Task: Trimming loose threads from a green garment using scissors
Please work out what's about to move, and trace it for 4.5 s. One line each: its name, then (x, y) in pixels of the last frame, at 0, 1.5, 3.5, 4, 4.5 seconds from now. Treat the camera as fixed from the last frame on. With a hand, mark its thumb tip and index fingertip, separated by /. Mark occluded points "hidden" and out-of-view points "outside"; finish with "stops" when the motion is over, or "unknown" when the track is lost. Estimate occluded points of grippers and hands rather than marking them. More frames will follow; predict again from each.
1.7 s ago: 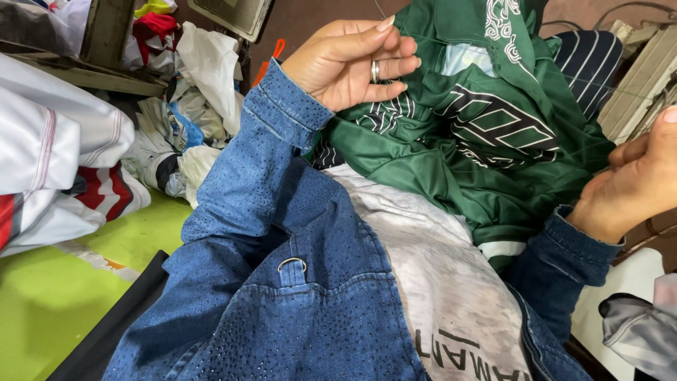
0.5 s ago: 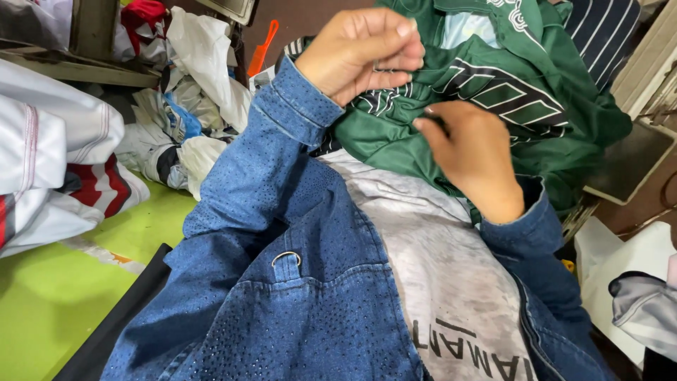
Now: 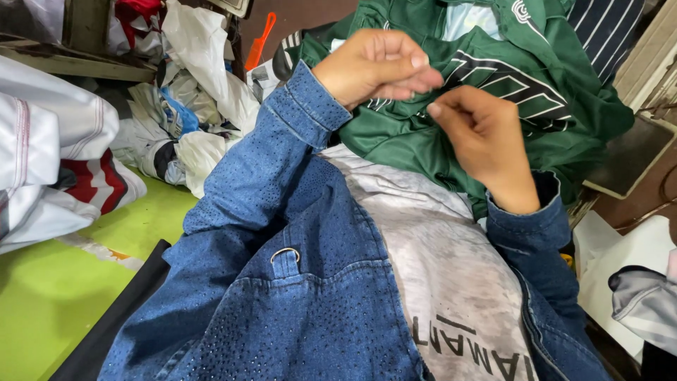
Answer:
thin green thread: (436, 93) (437, 109) hidden hidden hidden
left hand: (424, 61)/(425, 66) (426, 101)/(429, 104) outside (382, 80)/(372, 78) (393, 31)/(379, 37)
right hand: (428, 109)/(431, 118) (439, 115)/(451, 131) unknown

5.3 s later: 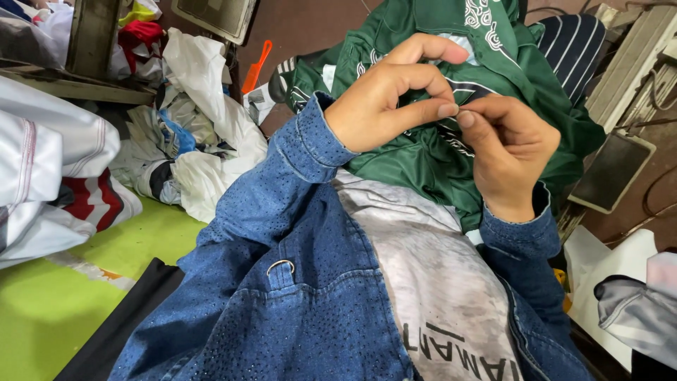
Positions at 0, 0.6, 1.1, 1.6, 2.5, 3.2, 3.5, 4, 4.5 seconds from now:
thin green thread: (459, 108) (481, 97) (482, 86) (456, 92) (449, 111) (456, 110) (464, 96) (456, 79) (462, 86)
left hand: (451, 107)/(448, 111) (442, 105)/(453, 109) (438, 83)/(465, 81) (443, 74)/(446, 68) (446, 106)/(422, 112) (451, 112)/(418, 105) (452, 97)/(443, 96) (429, 56)/(425, 58) (436, 84)/(444, 80)
right hand: (465, 108)/(465, 114) (518, 94)/(508, 98) (512, 91)/(506, 97) (465, 104)/(463, 108) (459, 110)/(460, 118) (469, 103)/(468, 112) (475, 100)/(473, 110) (483, 98)/(480, 109) (483, 97)/(481, 108)

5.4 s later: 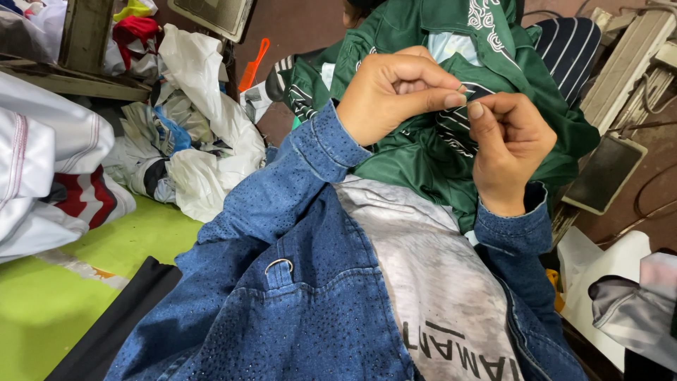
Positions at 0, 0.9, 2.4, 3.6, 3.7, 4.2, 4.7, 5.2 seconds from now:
thin green thread: (468, 97) (461, 76) (470, 79) (459, 106) (457, 104) (456, 105) (457, 107) (461, 100)
left hand: (458, 101)/(459, 88) (416, 44)/(434, 56) (434, 71)/(454, 70) (448, 103)/(447, 99) (444, 101)/(441, 98) (444, 101)/(430, 105) (448, 107)/(425, 106) (453, 98)/(427, 90)
right hand: (478, 100)/(475, 110) (495, 97)/(489, 108) (499, 97)/(495, 108) (473, 103)/(473, 111) (472, 103)/(471, 111) (472, 101)/(470, 112) (474, 101)/(472, 112) (467, 104)/(465, 114)

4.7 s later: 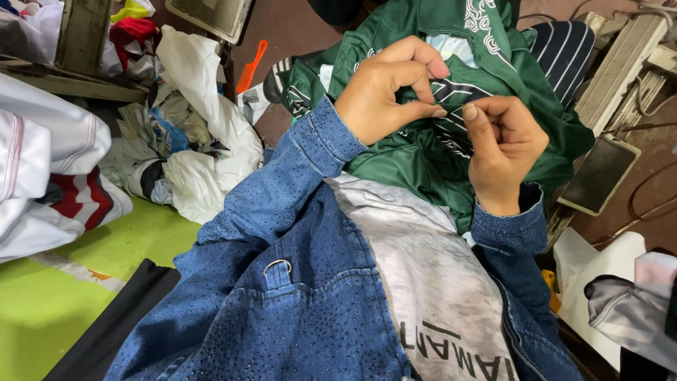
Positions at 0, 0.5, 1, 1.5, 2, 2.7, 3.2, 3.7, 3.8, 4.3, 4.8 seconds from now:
thin green thread: (455, 109) (458, 102) (454, 96) (448, 87) (449, 81) (450, 83) (461, 98) (470, 112) (465, 112) (469, 89) (467, 83)
left hand: (445, 109)/(423, 108) (451, 100)/(424, 92) (430, 90)/(427, 94) (417, 73)/(407, 79) (414, 62)/(401, 69) (419, 67)/(416, 66) (475, 232)/(563, 203) (465, 136)/(478, 109) (459, 124)/(461, 118) (440, 77)/(462, 71) (433, 70)/(452, 64)
right hand: (471, 103)/(469, 114) (464, 106)/(463, 116) (478, 99)/(477, 110) (479, 96)/(478, 107) (484, 95)/(481, 107) (482, 97)/(479, 109) (481, 99)/(480, 109) (469, 114)/(471, 120) (467, 113)/(468, 116) (484, 107)/(484, 119) (486, 105)/(484, 117)

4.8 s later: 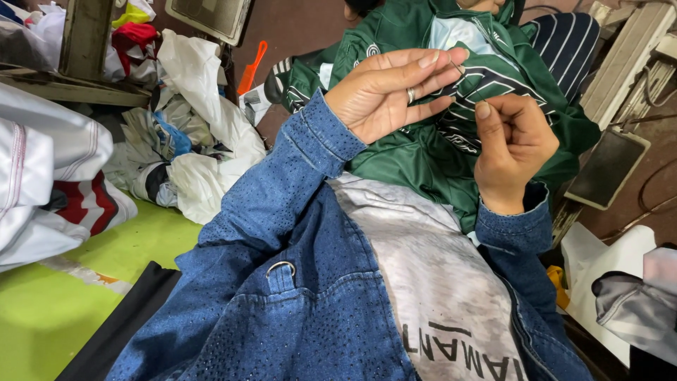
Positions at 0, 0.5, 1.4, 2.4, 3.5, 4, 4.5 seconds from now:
thin green thread: (465, 78) (472, 102) (465, 107) (469, 103) (456, 93) (446, 90) (452, 100)
left hand: (430, 67)/(449, 59) (456, 103)/(459, 93) (452, 118)/(437, 122) (459, 108)/(438, 110) (412, 88)/(415, 88) (403, 85)/(397, 86) (438, 106)/(436, 91)
right hand: (485, 100)/(484, 112) (487, 103)/(485, 115) (488, 98)/(485, 112) (480, 101)/(479, 112) (494, 93)/(492, 105) (487, 97)/(485, 113) (470, 100)/(471, 111)

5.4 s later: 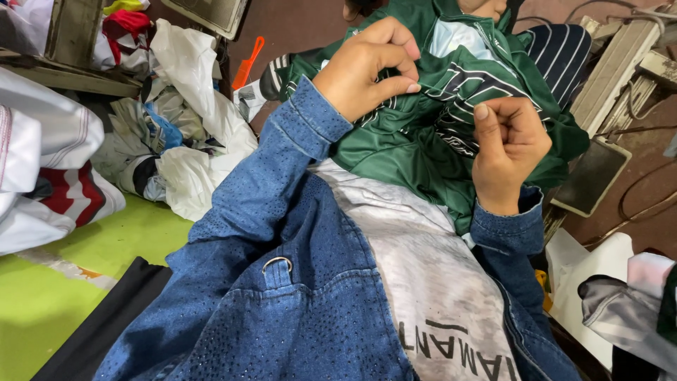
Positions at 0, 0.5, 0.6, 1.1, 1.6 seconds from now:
thin green thread: (450, 96) (456, 87) stops
left hand: (419, 84)/(412, 84) (423, 71)/(410, 86) (423, 69)/(411, 86) (422, 62)/(412, 80) (423, 61)/(415, 73)

